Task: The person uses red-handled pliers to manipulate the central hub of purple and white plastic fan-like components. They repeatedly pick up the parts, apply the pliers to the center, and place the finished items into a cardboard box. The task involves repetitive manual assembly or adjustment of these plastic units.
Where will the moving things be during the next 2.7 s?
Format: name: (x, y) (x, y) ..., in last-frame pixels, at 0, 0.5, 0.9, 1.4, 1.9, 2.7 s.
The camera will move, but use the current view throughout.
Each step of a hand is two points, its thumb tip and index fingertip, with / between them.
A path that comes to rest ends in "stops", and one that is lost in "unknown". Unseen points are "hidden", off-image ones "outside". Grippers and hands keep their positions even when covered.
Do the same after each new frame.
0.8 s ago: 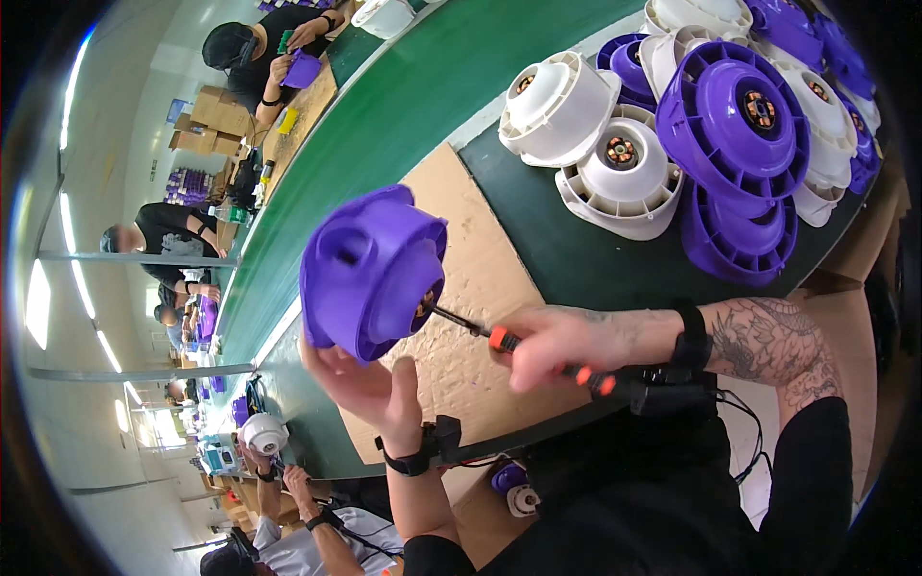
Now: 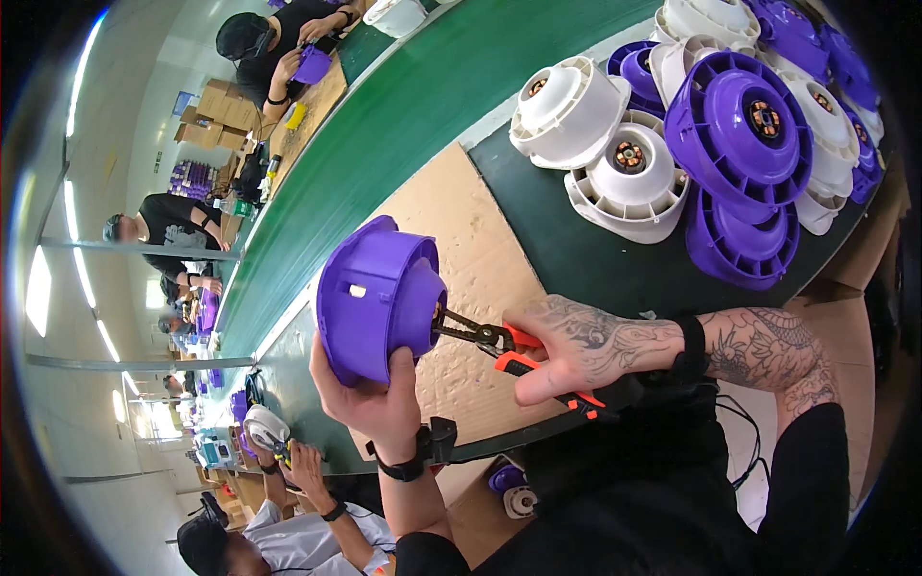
purple plastic fan housing: (377, 302) (391, 277) (370, 299) (372, 282) (379, 296) (394, 304)
red and black pliers: (519, 351) (518, 348) (517, 353) (513, 333) (520, 331) (526, 358)
left hand: (401, 347)/(312, 327) (401, 330)/(314, 289) (418, 356)/(363, 320) (432, 342)/(375, 307) (405, 341)/(346, 314) (384, 327)/(330, 308)
right hand: (519, 393)/(537, 357) (511, 386)/(537, 356) (508, 395)/(536, 373) (506, 370)/(532, 364) (503, 353)/(530, 374) (500, 371)/(535, 375)

